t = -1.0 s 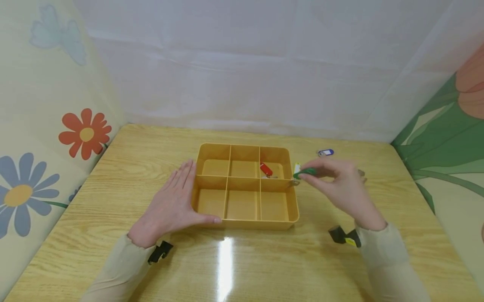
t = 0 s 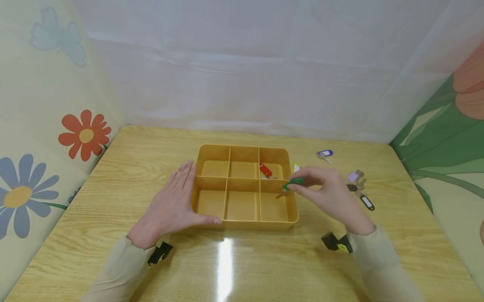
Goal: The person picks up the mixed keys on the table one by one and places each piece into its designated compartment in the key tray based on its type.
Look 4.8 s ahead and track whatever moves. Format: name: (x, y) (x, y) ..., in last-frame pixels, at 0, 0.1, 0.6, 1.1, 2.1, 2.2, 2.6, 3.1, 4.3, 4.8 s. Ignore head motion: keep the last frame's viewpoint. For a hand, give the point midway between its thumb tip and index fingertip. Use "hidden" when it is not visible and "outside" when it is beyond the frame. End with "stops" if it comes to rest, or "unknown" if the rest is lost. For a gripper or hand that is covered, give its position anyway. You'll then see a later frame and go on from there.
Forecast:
key with green tag: (291, 184) (290, 185) (277, 199) (282, 210) stops
right hand: (281, 185) (279, 187) (275, 188) (281, 182) (292, 173) (293, 173) (295, 170) (303, 165) (319, 162) (332, 156)

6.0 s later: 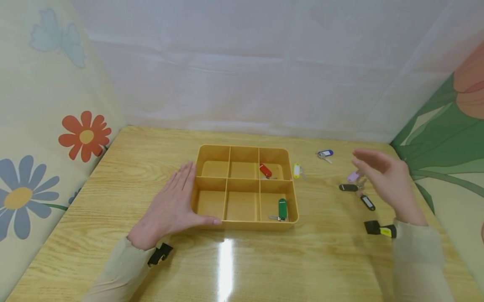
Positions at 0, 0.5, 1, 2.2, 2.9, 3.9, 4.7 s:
right hand: (347, 156) (351, 158) (349, 164) (342, 179) (342, 185) (337, 189) (334, 189)

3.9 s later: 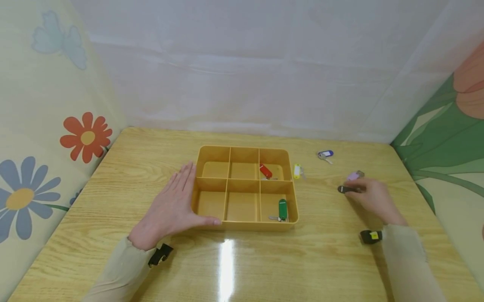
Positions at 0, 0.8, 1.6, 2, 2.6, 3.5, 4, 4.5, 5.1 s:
key with plain black tag: (347, 190) (344, 191) (343, 189) (343, 189) (343, 187) (342, 184) (341, 183) (338, 181) (334, 180)
right hand: (337, 189) (335, 190) (335, 188) (336, 188) (336, 185) (334, 181) (333, 179) (329, 177) (326, 177)

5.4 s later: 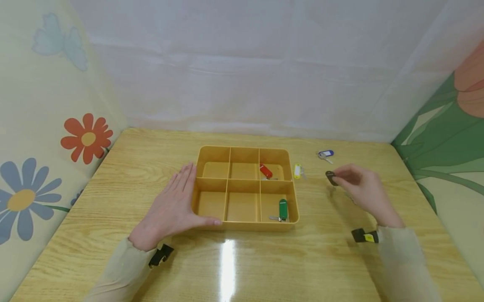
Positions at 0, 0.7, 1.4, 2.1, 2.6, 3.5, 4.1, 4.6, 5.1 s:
key with plain black tag: (332, 180) (325, 179) (317, 173) (313, 165) (311, 163) (308, 160) (305, 157) (302, 157) (300, 158)
right hand: (325, 176) (317, 175) (312, 168) (308, 159) (306, 158) (304, 154) (300, 152) (298, 151) (295, 152)

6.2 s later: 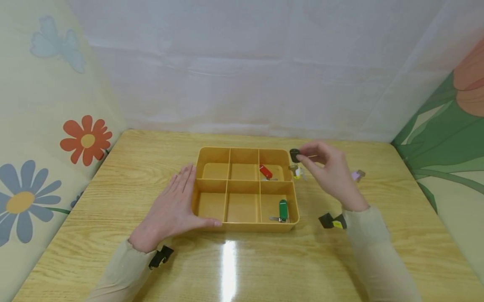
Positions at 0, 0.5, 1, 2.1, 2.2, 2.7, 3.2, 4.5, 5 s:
key with plain black tag: (295, 159) (292, 159) (287, 161) (278, 163) (276, 163) (275, 162) (273, 160) (271, 152) (270, 151)
right hand: (290, 155) (288, 155) (282, 157) (272, 161) (272, 160) (269, 159) (268, 157) (266, 148) (264, 147)

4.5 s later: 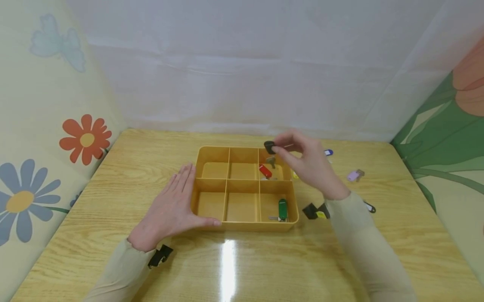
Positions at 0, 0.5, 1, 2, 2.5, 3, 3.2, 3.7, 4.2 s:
key with plain black tag: (270, 151) (269, 150) (268, 144) (257, 140) (253, 141) (251, 140) (249, 140) (246, 141) (244, 141)
right hand: (265, 147) (264, 146) (262, 140) (251, 135) (247, 136) (244, 135) (242, 135) (239, 136) (236, 136)

